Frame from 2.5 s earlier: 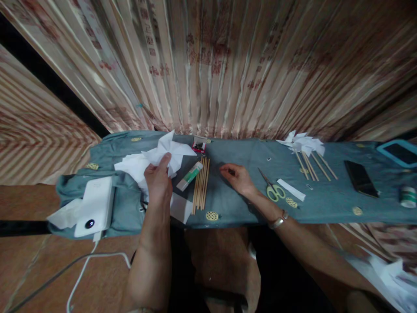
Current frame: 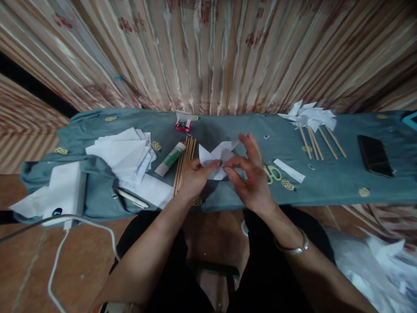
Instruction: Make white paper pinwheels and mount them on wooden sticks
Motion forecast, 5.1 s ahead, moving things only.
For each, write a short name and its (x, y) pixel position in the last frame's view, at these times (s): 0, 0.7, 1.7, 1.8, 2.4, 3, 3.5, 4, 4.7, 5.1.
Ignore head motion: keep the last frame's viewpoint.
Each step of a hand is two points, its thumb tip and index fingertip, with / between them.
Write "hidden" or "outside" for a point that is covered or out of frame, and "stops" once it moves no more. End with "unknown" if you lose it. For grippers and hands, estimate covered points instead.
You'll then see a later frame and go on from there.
right hand: (226, 168)/(225, 170) (229, 170)/(227, 170) (227, 170)/(228, 171) (227, 169)/(228, 170) (226, 166)/(235, 151) (226, 165)/(240, 142) (226, 163)/(238, 144) (225, 163)/(235, 145) (226, 163)/(232, 149) (226, 163)/(233, 148)

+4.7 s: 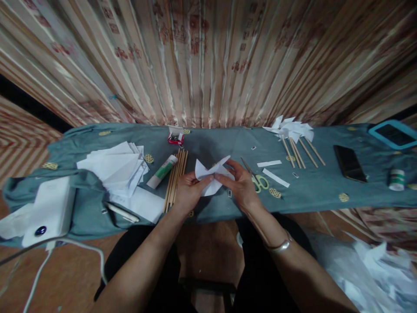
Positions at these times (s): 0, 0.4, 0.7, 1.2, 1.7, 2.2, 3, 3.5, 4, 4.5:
white paper pinwheel: (212, 175) (213, 173) (212, 174) (213, 175) (214, 178) (231, 169) (258, 173) (250, 177) (240, 182) (235, 188)
metal thumbtack: hidden hidden hidden hidden (216, 179) (234, 169) (261, 173) (252, 178) (243, 181) (237, 190)
wooden stick: hidden hidden hidden hidden hidden hidden hidden (191, 177) (196, 175) (206, 183)
left hand: (216, 177)/(212, 173) (217, 176)/(212, 173) (217, 176)/(211, 173) (217, 177)/(212, 174) (218, 179)/(213, 176) (206, 166)/(208, 168) (186, 171)/(189, 164) (195, 169)/(198, 164) (207, 173)/(208, 169) (223, 173)/(220, 174)
right hand: (215, 175)/(221, 161) (215, 175)/(222, 161) (214, 177)/(221, 161) (213, 177)/(221, 163) (216, 178)/(220, 167) (233, 170)/(237, 163) (260, 174)/(259, 164) (255, 177)/(253, 168) (246, 182)/(245, 173) (238, 193)/(239, 176)

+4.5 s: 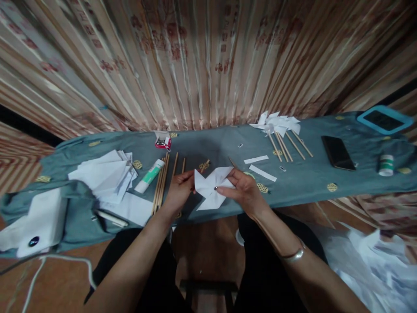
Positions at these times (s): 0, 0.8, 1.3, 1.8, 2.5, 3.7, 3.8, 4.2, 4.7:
white paper pinwheel: (213, 187) (207, 187) (209, 187) (213, 190) (215, 201) (218, 203) (218, 204) (218, 204) (220, 200)
wooden stick: (190, 184) (195, 200) (197, 207) (202, 203) (207, 199) (211, 202) (211, 202) (211, 202) (212, 198)
left hand: (204, 173)/(204, 174) (213, 183)/(212, 180) (215, 185)/(214, 178) (219, 186)/(218, 181) (220, 190)/(218, 189) (221, 194)/(222, 194) stops
right hand: (214, 191)/(218, 175) (209, 193)/(211, 176) (211, 189)/(212, 178) (216, 191)/(215, 183) (231, 203)/(222, 194) (234, 203)/(227, 191) (234, 203)/(226, 191) (234, 203)/(226, 192) (232, 197)/(229, 186)

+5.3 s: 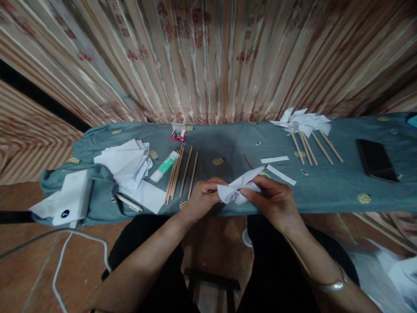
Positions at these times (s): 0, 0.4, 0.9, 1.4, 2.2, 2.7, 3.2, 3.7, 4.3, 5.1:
white paper pinwheel: (237, 190) (236, 190) (226, 206) (214, 213) (210, 208) stops
metal thumbtack: (238, 190) (238, 190) (228, 205) hidden hidden hidden hidden hidden hidden hidden
wooden stick: (219, 214) (214, 227) (208, 243) (209, 261) (207, 253) (209, 251) (210, 250) (209, 250) stops
left hand: (236, 194)/(235, 195) (235, 197)/(226, 205) (226, 218)/(221, 220) (221, 225)/(214, 224) (213, 218)/(209, 220) (213, 217)/(208, 219) stops
right hand: (240, 191)/(240, 187) (236, 193)/(236, 186) (228, 213)/(223, 202) (217, 215)/(215, 210) (213, 206)/(208, 203) stops

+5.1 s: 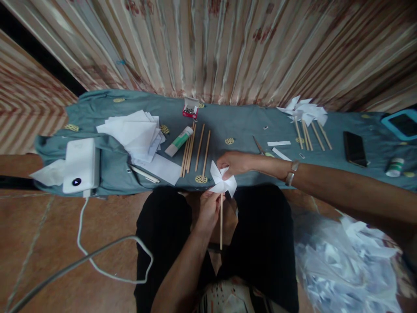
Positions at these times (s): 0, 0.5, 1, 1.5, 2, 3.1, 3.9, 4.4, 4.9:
white paper pinwheel: (222, 181) (223, 179) (222, 179) (222, 180) (221, 180) (225, 164) (243, 117) (238, 118) (235, 115)
metal thumbtack: hidden hidden hidden hidden hidden hidden (244, 116) (238, 117) (235, 114)
wooden stick: (222, 215) (221, 214) (222, 214) (222, 215) (219, 215) (219, 197) (231, 155) (227, 147) (225, 146)
left hand: (226, 189)/(222, 188) (225, 188)/(221, 187) (227, 186)/(221, 185) (226, 187)/(221, 187) (226, 189)/(220, 187) (226, 185)/(222, 184) (239, 146)/(233, 146) (232, 142)/(228, 141) (231, 138)/(228, 138)
right hand: (226, 180)/(223, 177) (224, 181)/(224, 175) (225, 180)/(222, 176) (224, 180)/(221, 176) (221, 184)/(222, 176) (226, 167)/(223, 161) (265, 123)/(247, 126) (254, 130)/(244, 131) (260, 126)/(255, 136)

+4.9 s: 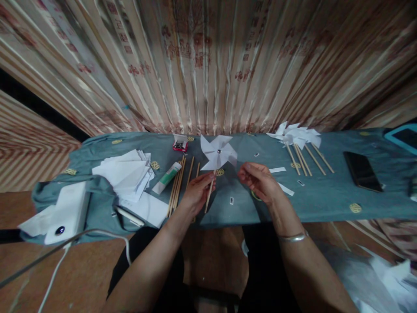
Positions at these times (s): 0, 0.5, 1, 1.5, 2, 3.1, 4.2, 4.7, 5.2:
white paper pinwheel: (219, 152) (223, 155) (221, 152) (222, 154) (223, 154) (230, 158) (226, 156) stops
metal thumbtack: (219, 151) (224, 154) (223, 154) (223, 154) (224, 154) (230, 157) (226, 156) stops
wooden stick: (212, 183) (214, 183) (215, 185) (217, 185) (218, 185) (221, 189) (219, 186) stops
left hand: (217, 175)/(215, 175) (220, 177)/(218, 177) (220, 179)/(217, 175) (222, 181)/(218, 176) (223, 183)/(217, 178) (227, 186)/(222, 181) (224, 183)/(219, 178) stops
right hand: (241, 165)/(240, 173) (236, 164)/(237, 165) (230, 167)/(233, 168) (236, 164)/(236, 167) (230, 169)/(230, 168) (245, 159)/(246, 165) (227, 174)/(232, 176) (225, 175)/(225, 175) (225, 175)/(226, 176)

